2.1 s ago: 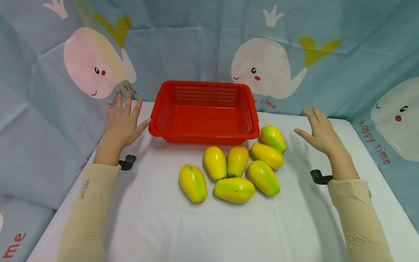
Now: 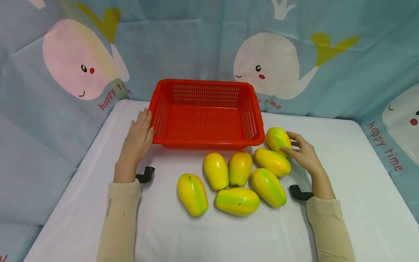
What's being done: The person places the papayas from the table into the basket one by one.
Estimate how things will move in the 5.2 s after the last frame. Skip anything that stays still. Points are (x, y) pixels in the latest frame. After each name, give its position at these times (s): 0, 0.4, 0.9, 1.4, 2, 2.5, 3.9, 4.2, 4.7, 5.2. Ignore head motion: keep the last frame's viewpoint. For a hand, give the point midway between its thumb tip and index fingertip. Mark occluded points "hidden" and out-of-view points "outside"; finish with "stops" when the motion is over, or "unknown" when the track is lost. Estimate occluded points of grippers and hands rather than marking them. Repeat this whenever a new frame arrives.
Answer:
yellow-green papaya: (278, 141) (281, 140) (284, 134) (285, 127) (266, 116) (245, 116) (229, 126) (229, 125) (229, 132) (229, 132)
right hand: (282, 139) (284, 137) (289, 132) (292, 126) (271, 114) (248, 113) (228, 122) (228, 123) (230, 126) (236, 122)

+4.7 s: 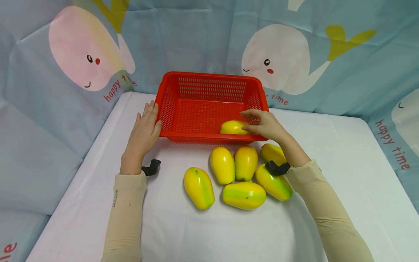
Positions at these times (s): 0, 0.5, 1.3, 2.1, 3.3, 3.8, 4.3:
right hand: (238, 121) (244, 117) (279, 123) (292, 149) (277, 154) stops

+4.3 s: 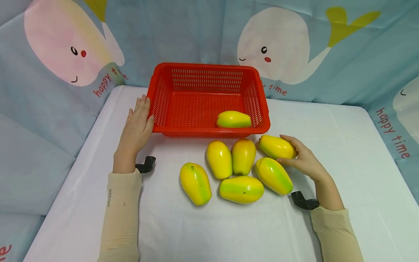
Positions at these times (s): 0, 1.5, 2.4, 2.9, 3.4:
yellow-green papaya: (278, 148) (293, 130) (262, 104) (239, 97) (208, 99)
right hand: (276, 147) (294, 130) (262, 102) (239, 94) (206, 97)

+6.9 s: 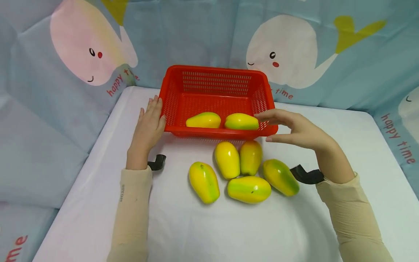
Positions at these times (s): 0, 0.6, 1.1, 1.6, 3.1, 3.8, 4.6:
yellow-green papaya: (281, 178) (281, 178) (281, 178) (281, 178) (280, 175) (283, 173) (286, 163)
right hand: (259, 129) (281, 158) (283, 171) (281, 172) (276, 174) (279, 173) (283, 162)

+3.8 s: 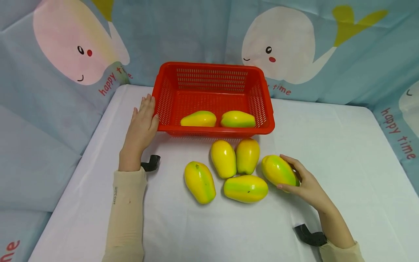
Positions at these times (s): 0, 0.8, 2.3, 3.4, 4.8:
yellow-green papaya: (280, 172) (284, 162) (271, 137) (246, 112) (211, 80)
right hand: (276, 171) (280, 160) (269, 136) (243, 109) (206, 73)

